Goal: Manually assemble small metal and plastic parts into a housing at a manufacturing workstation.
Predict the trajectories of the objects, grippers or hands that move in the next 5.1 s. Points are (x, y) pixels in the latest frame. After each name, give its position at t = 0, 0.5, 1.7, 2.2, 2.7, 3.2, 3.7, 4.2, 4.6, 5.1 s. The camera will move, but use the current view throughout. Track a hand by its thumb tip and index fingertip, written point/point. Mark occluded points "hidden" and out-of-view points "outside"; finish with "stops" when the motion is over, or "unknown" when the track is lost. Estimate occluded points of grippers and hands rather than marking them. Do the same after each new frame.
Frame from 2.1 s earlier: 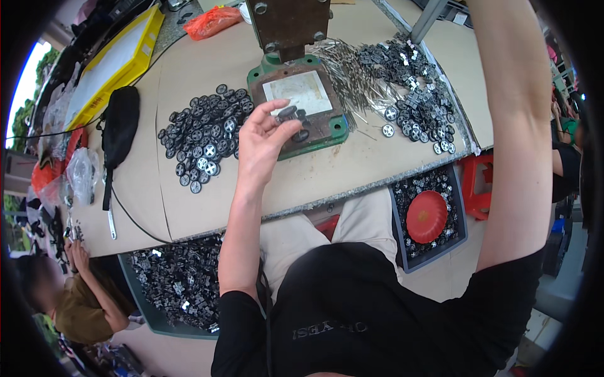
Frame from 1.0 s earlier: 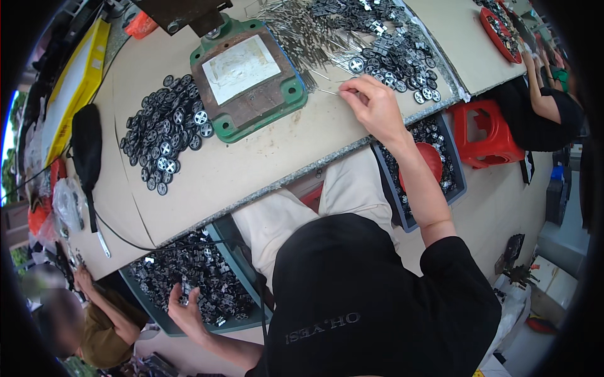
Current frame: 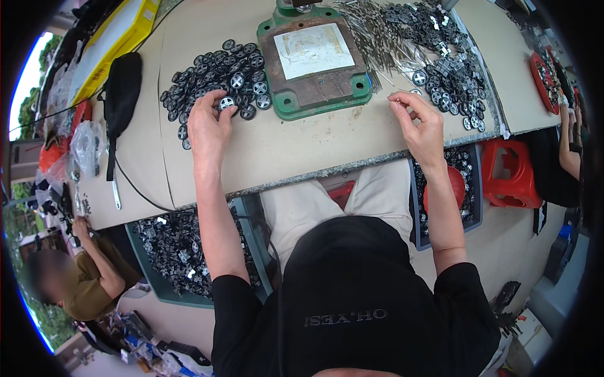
thin metal axle: (398, 102) (335, 137) (345, 131) (345, 130) (347, 129) (349, 129) (347, 130) (344, 131) (348, 130) (354, 129)
black wheel with silver hub: (226, 105) (302, 137) (332, 137) (333, 136) (334, 136) (336, 136) (334, 138) (332, 139) (335, 138) (339, 138)
black wheel with silver hub: (416, 93) (416, 93) (416, 93) (412, 99) (384, 97) (384, 97) (384, 98) (401, 114) stops
thin metal axle: hidden hidden hidden hidden (412, 98) (373, 102) (379, 121) stops
left hand: (230, 108)/(224, 97) (299, 139)/(298, 119) (325, 141)/(331, 120) (325, 140)/(331, 120) unknown
right hand: (397, 105)/(394, 98) (352, 129)/(344, 121) (385, 113)/(378, 103) (415, 103)/(419, 95) (418, 99)/(419, 94) (389, 97)/(383, 88) (391, 95)/(395, 87) (413, 81)/(415, 74) (411, 39)/(410, 24) (385, 112)/(387, 93)

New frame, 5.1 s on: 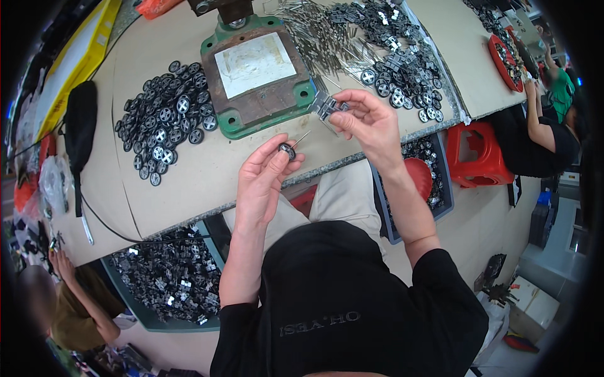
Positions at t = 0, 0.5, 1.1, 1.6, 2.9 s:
black wheel with silver hub: (287, 151) (285, 151) (292, 159) (303, 163) (292, 162)
black wheel with silver hub: (348, 117) (348, 117) (348, 117) (348, 117) (319, 131)
small black and silver gearbox housing: (327, 107) (317, 118) (322, 127) (307, 149) (300, 149)
left hand: (281, 154)/(284, 135) (282, 153)/(283, 135) (288, 160)/(287, 141) (294, 161)/(299, 143) (288, 161)/(291, 147)
right hand: (331, 119)/(331, 98) (318, 130)/(319, 108) (321, 138)/(324, 113) (317, 150)/(312, 129) (324, 141)/(315, 127)

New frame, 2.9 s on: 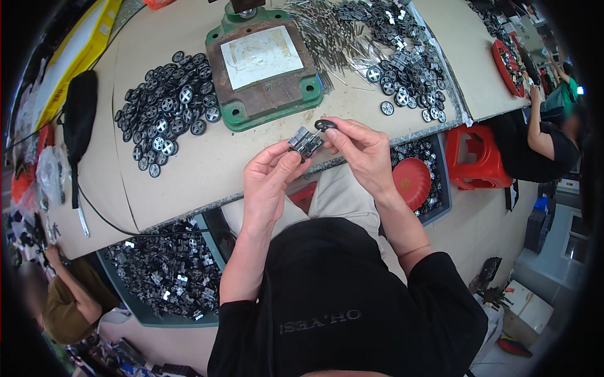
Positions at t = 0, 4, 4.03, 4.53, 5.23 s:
thin metal axle: hidden (329, 118) (327, 116) (303, 125) (295, 140)
black wheel with silver hub: hidden hidden hidden (241, 125) (284, 145)
left hand: (293, 154)/(296, 140) (178, 115)/(169, 105) (183, 100)/(172, 90) (232, 131)/(239, 105) (279, 151)/(284, 127)
right hand: (330, 135)/(322, 120) (337, 117)/(340, 114) (337, 115)/(339, 112) (308, 126)/(302, 119) (301, 139)/(301, 133)

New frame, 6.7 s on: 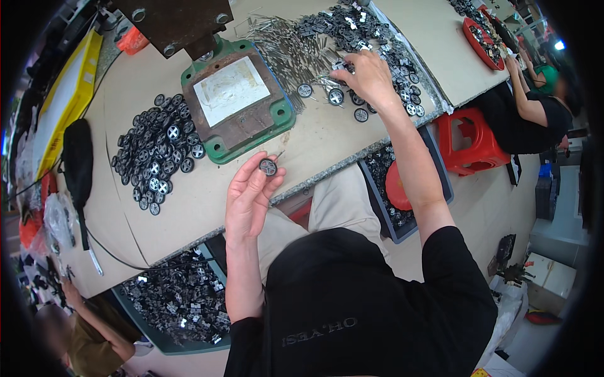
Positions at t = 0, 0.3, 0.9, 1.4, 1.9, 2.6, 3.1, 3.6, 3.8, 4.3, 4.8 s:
black wheel with silver hub: (268, 167) (266, 166) (270, 162) (272, 165) (275, 168) (282, 172) (275, 173) (279, 174) (280, 176) (286, 182) (287, 187)
small black and silver gearbox housing: (342, 67) (324, 76) (300, 129) (300, 133) (302, 139) (283, 159) (275, 161) (271, 161) (272, 162) (282, 167) (282, 172)
black wheel with silver hub: (361, 115) (361, 115) (361, 115) (361, 115) (361, 115) (361, 115) (338, 95) (318, 120) (317, 123) (291, 153) (295, 161)
left hand: (260, 172)/(263, 153) (260, 171)/(262, 152) (270, 169)/(266, 149) (272, 170)/(267, 152) (274, 172)/(270, 155) (276, 174)/(269, 150) (271, 174)/(264, 152) (274, 168)/(272, 151) (278, 168)/(276, 152) (286, 170)/(289, 160) (288, 176)/(292, 165)
right hand: (338, 69)/(349, 54) (325, 83)/(327, 71) (307, 135)/(301, 120) (304, 141)/(300, 126) (307, 149)/(304, 133) (295, 161)/(288, 142) (335, 97)/(333, 87) (322, 123)/(319, 109) (323, 132)/(318, 118) (299, 163)/(281, 147) (305, 173)/(282, 154)

